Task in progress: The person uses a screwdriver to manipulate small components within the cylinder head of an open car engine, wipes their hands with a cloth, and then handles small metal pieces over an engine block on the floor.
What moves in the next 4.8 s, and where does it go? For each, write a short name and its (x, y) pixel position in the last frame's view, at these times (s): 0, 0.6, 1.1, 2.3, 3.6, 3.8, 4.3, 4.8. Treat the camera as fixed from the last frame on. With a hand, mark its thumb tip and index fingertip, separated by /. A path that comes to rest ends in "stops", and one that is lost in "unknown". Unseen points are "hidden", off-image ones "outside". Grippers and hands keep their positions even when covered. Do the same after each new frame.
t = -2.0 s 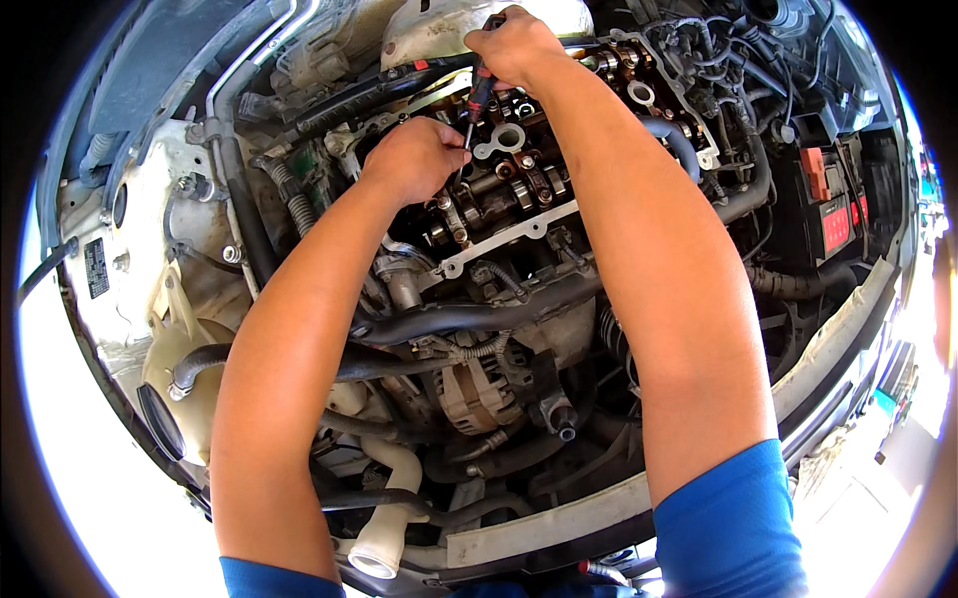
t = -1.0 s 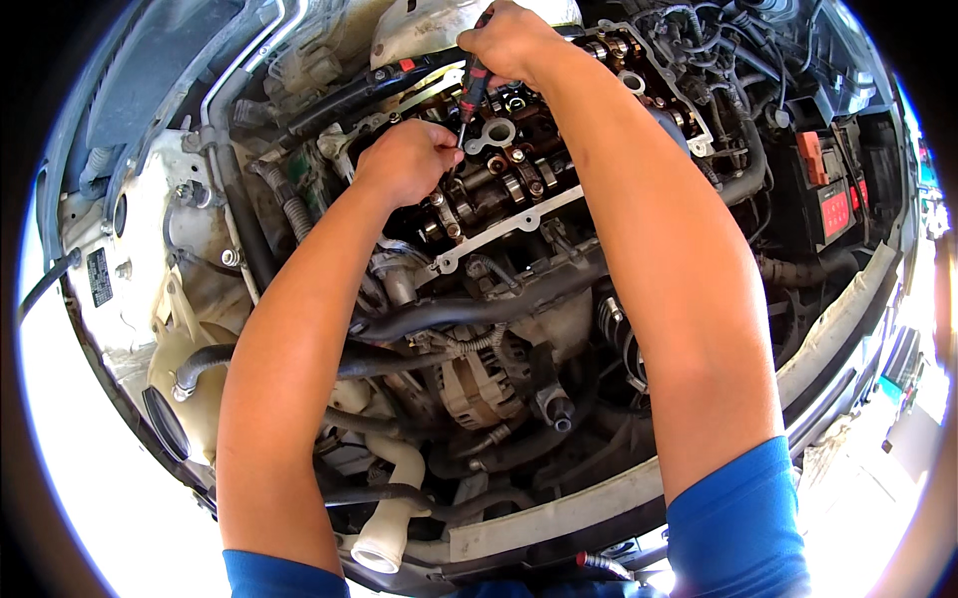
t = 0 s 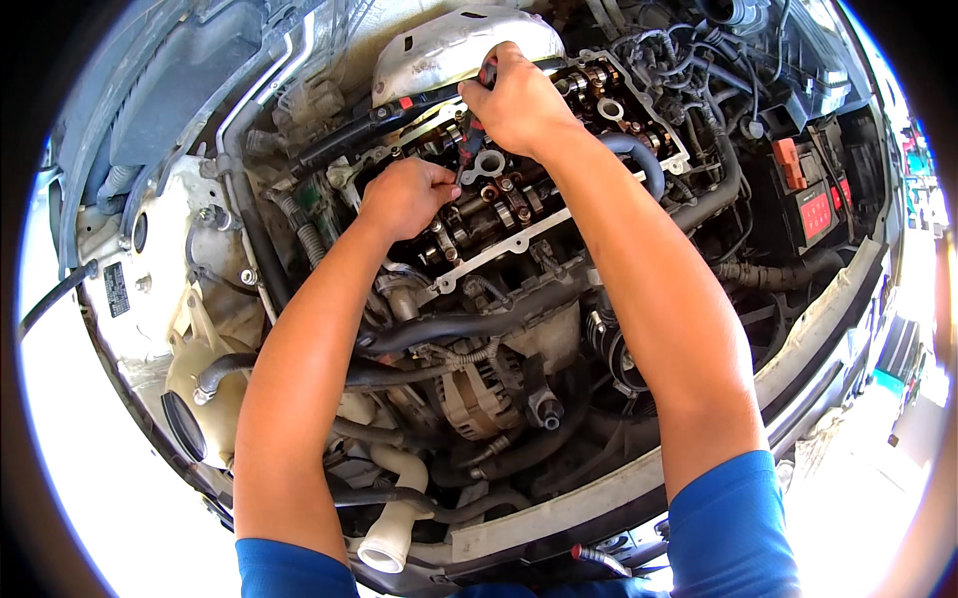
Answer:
red and black screwdriver: (474, 130) (468, 142) (465, 97) (417, 186) (394, 191) (375, 194) (404, 185) (404, 180)
left hand: (454, 192)/(451, 186) (455, 194)/(448, 187) (462, 196)/(445, 197) (445, 218)/(442, 196) (437, 242)/(438, 222) (428, 241)/(428, 222) (442, 233)/(439, 214) (438, 234)/(436, 214)
right hand: (461, 85)/(494, 70) (458, 96)/(489, 78) (450, 110)/(478, 93) (425, 220)/(397, 195) (379, 225)/(370, 214) (362, 226)/(350, 213) (394, 223)/(380, 219) (378, 205)/(371, 196)

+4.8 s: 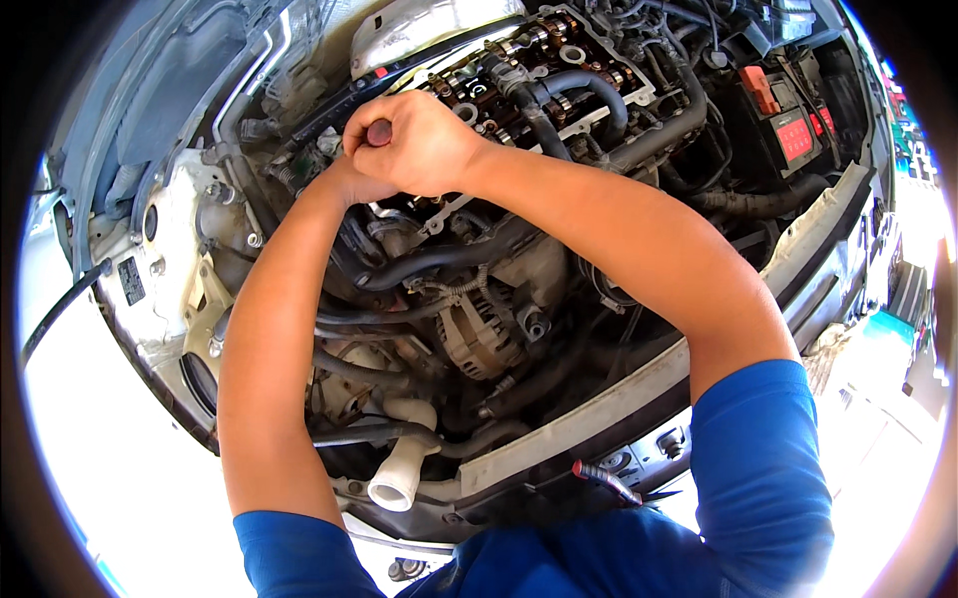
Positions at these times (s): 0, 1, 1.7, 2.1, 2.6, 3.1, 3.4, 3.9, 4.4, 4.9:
red and black screwdriver: (379, 133) (380, 113) (429, 104) (460, 85) (463, 89) (471, 73) (475, 75) (470, 83) (467, 91) (463, 99)
left hand: (420, 184)/(417, 167) (425, 167)/(421, 135) (427, 167)/(438, 156) (431, 174)/(442, 163) (425, 167)/(425, 160) (419, 164)/(422, 159) (423, 165)/(423, 161) (421, 170)/(428, 158) (428, 170)/(420, 162) (417, 157)/(420, 155)
right hand: (358, 157)/(351, 151) (352, 143)/(349, 130) (384, 104)/(377, 94) (428, 54)/(424, 47) (426, 52)/(424, 49) (438, 32)/(437, 29) (443, 34)/(443, 28) (435, 44)/(435, 41) (433, 51)/(431, 48) (435, 57)/(434, 54)

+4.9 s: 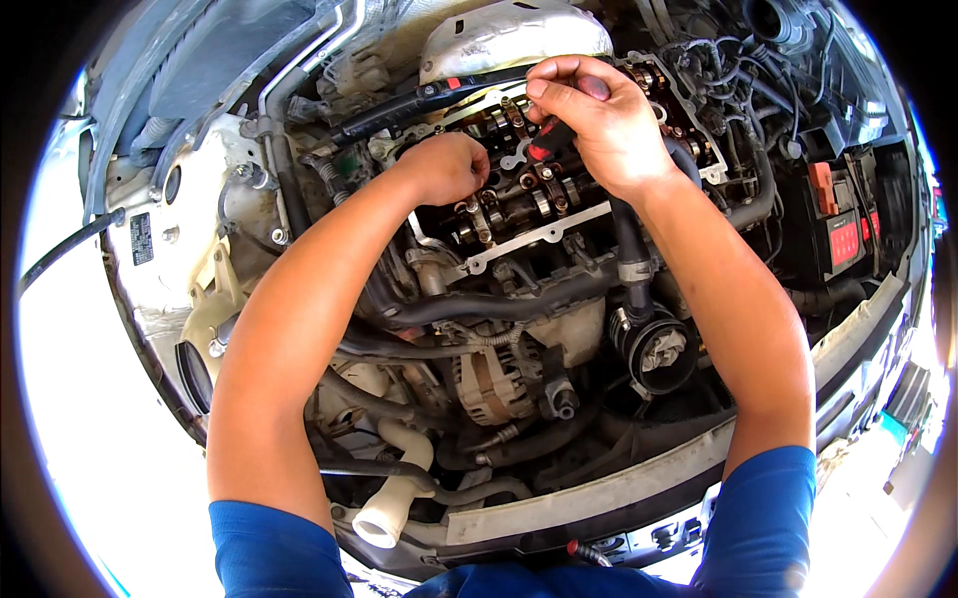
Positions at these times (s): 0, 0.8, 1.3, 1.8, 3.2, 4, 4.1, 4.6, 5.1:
red and black screwdriver: (549, 142) (537, 146) (430, 181) (440, 146) (451, 149) (427, 158) (425, 155) (435, 149) (441, 143)
left hand: (476, 183)/(478, 181) (487, 197)/(490, 194) (478, 180)/(488, 174) (475, 167)/(485, 159) (481, 169)/(487, 161) (479, 179)/(483, 171) (479, 180)/(483, 172) (488, 188)/(491, 179) (492, 191)/(493, 180)
right hand: (530, 88)/(528, 83) (525, 99)/(513, 88) (393, 210)/(393, 194) (387, 188)/(385, 179) (408, 180)/(395, 177) (398, 173)/(389, 169) (398, 172)/(387, 166) (399, 163)/(392, 156) (404, 150)/(398, 145)

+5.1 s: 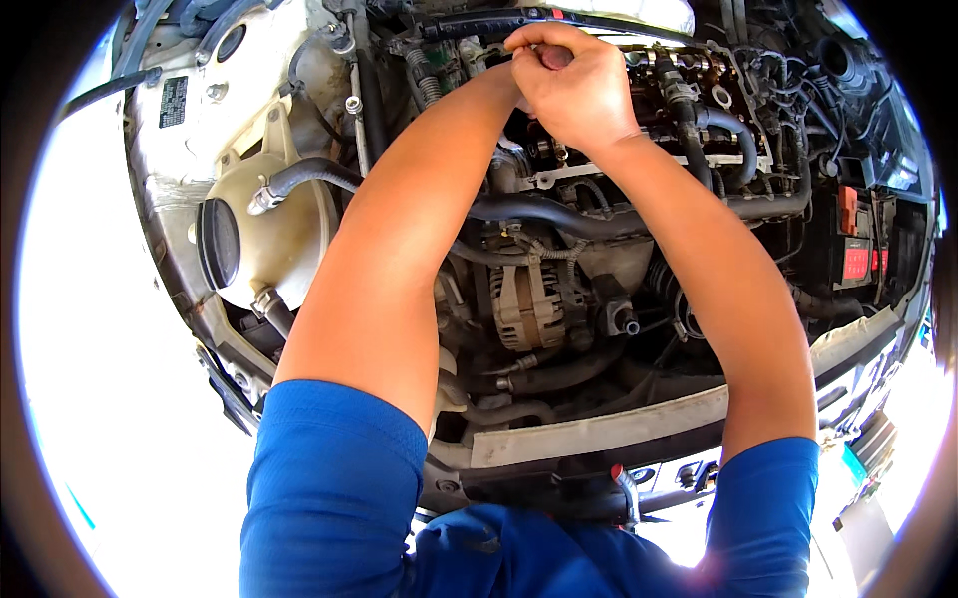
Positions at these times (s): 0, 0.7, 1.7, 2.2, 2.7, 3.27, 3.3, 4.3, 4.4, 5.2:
red and black screwdriver: (554, 57) (493, 63) (506, 26) (512, 10) (507, 9) (548, 79) (550, 83) (518, 72) stops
left hand: (561, 122)/(562, 113) (529, 120)/(529, 114) (516, 113)/(512, 112) (544, 112)/(543, 109) outside (525, 58)/outside (534, 59)/(571, 1) (496, 80)/(494, 46) stops
right hand: (517, 52)/(509, 46) (494, 60)/(496, 51) (472, 32)/(483, 29) (493, 22)/(495, 19) (489, 28)/(503, 6) (536, 46)/(527, 37) (545, 48)/(532, 37) (568, 135)/(577, 130) (577, 134)/(573, 132) (579, 131)/(578, 130)

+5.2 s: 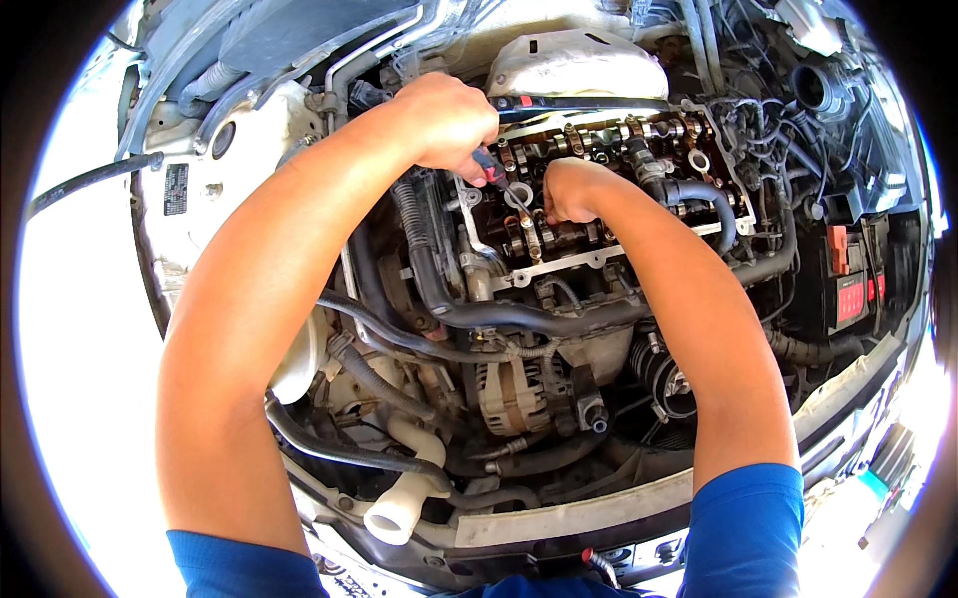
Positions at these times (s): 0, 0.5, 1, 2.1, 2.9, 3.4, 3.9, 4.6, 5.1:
red and black screwdriver: (489, 167) (477, 172) (480, 153) (499, 167) (497, 157) (504, 163) (510, 167) (494, 174) (490, 177)
left hand: (473, 184)/(466, 146) (463, 189)/(447, 155) (460, 166)/(451, 129) (476, 173)/(478, 141) (471, 167)/(477, 132) (478, 168)/(490, 135) (482, 168)/(488, 135) (471, 184)/(464, 151) (469, 186)/(461, 157)

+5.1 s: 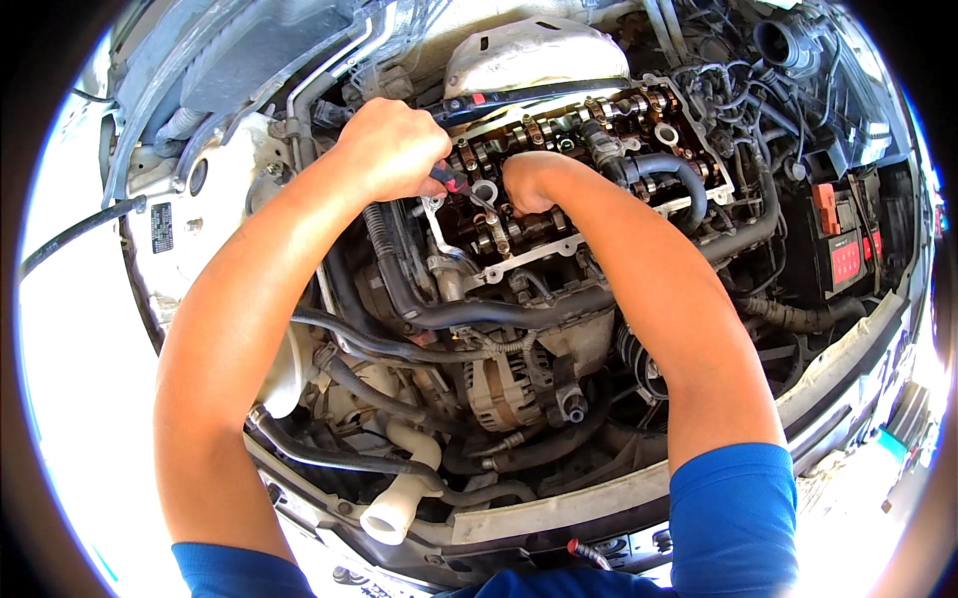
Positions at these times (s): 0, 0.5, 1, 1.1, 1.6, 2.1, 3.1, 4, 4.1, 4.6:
red and black screwdriver: (449, 179) (448, 183) (435, 167) (434, 166) (450, 167) (452, 165) (448, 170) (436, 150) (430, 148) (485, 272)
left hand: (430, 191)/(419, 164) (430, 198)/(419, 168) (418, 184)/(408, 148) (421, 182)/(403, 149) (431, 180)/(419, 146) (439, 179)/(425, 146) (434, 188)/(419, 154) (397, 143)/(396, 125) (376, 153)/(393, 118) (457, 294)/(447, 270)

